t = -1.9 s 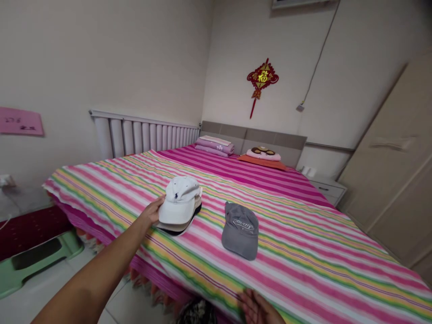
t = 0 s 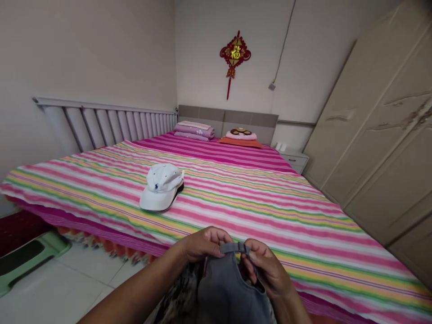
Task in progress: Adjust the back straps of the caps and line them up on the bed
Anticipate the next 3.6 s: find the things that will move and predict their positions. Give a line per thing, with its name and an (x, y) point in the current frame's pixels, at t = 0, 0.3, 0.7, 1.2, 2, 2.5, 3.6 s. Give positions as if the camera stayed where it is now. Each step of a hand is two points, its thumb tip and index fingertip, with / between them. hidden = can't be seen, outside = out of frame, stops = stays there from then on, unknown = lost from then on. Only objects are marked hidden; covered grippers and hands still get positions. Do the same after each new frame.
gray baseball cap: (232, 290) (234, 296) (232, 298) (223, 296) (225, 296) (225, 294) (223, 304)
left hand: (224, 256)/(233, 249) (229, 257)/(236, 251) (234, 254)/(234, 253) (233, 252)/(230, 249) (233, 247)/(231, 251) (234, 250)/(230, 253) (234, 258)/(230, 258)
right hand: (248, 251)/(244, 257) (245, 253)/(245, 263) (240, 252)/(240, 253) (238, 259)/(231, 245) (246, 245)/(246, 257) (243, 243)/(241, 252) (239, 264)/(234, 268)

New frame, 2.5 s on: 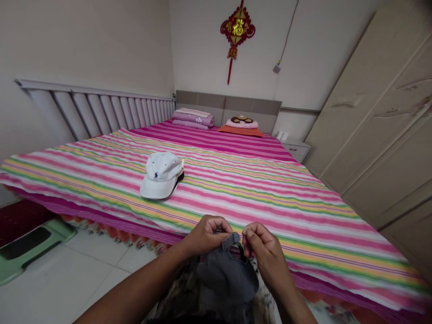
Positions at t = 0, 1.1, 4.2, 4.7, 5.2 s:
gray baseball cap: (226, 275) (223, 285) (158, 174) (162, 178) (160, 180)
left hand: (235, 236)/(232, 238) (236, 243)/(232, 243) (149, 173)/(157, 180) (152, 182)/(160, 187) unknown
right hand: (245, 229)/(243, 237) (241, 248)/(236, 252) (173, 187)/(171, 193) (179, 198)/(178, 204) (206, 213)/(203, 230)

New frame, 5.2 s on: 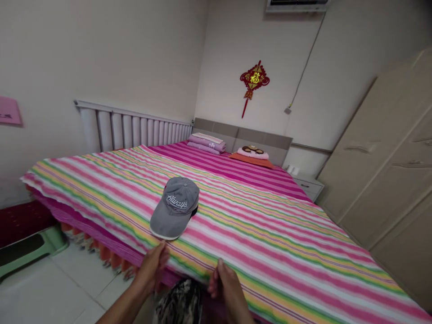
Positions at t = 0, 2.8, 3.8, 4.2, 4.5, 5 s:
gray baseball cap: (175, 206) (210, 208) outside outside outside outside

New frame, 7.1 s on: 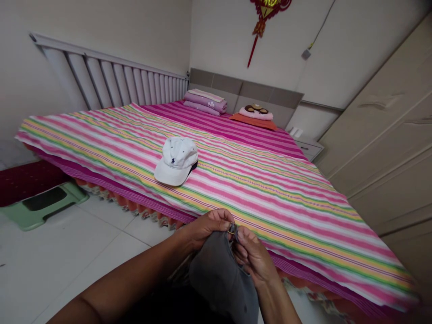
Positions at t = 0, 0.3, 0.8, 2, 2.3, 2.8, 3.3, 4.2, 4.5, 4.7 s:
left hand: (231, 225)/(232, 222) (233, 227)/(233, 224) (234, 225)/(232, 223) (239, 228)/(229, 229) (230, 226)/(224, 227) (237, 221)/(229, 224) (233, 227)/(226, 225) (240, 229)/(232, 229) stops
right hand: (238, 230)/(237, 238) (238, 231)/(239, 240) (241, 227)/(240, 233) (233, 234)/(233, 224) (233, 235)/(235, 229) (234, 235)/(234, 229) (240, 235)/(242, 248) (238, 240)/(241, 227) (240, 240)/(238, 230) (240, 239)/(238, 232)

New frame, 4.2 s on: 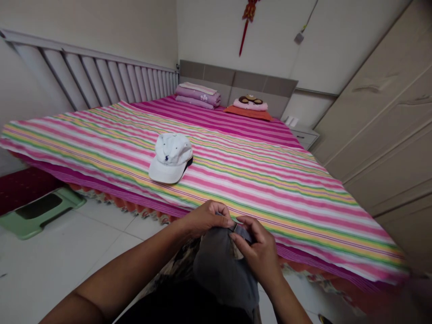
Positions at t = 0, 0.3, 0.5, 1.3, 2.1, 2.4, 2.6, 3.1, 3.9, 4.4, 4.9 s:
gray baseball cap: (224, 268) (224, 268) (224, 268) (225, 266) (224, 263) (227, 267) (232, 272) (233, 275) (232, 271) stops
left hand: (235, 223)/(228, 223) (235, 225)/(228, 225) (233, 224)/(227, 224) (232, 225)/(231, 226) (227, 220)/(226, 222) (228, 221)/(227, 227) (228, 224)/(229, 231) (234, 225)/(235, 228) (238, 231)/(242, 230) (242, 233)/(244, 233) (237, 236)/(241, 229)
right hand: (234, 233)/(236, 221) (236, 233)/(234, 224) (236, 232)/(234, 225) (238, 224)/(242, 238) (246, 225)/(247, 244) (258, 256)/(245, 246) (260, 251)/(249, 242) (266, 233)/(246, 240) (246, 227)/(248, 240) (241, 231)/(238, 225) (251, 225)/(250, 227)

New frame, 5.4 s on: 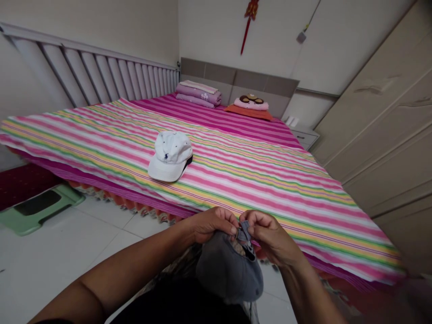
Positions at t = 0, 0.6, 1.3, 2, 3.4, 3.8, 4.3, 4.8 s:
left hand: (237, 232)/(237, 229) (237, 227)/(234, 223) (236, 227)/(234, 227) (233, 225)/(233, 225) (224, 215)/(227, 220) (232, 219)/(227, 224) (232, 221)/(225, 221) (232, 223)/(225, 223)
right hand: (246, 229)/(253, 231) (242, 221)/(244, 219) (241, 227)/(244, 224) (243, 222)/(244, 222) (235, 231)/(237, 228) (229, 230)/(234, 225) (233, 229)/(235, 228) (233, 230)/(236, 229)

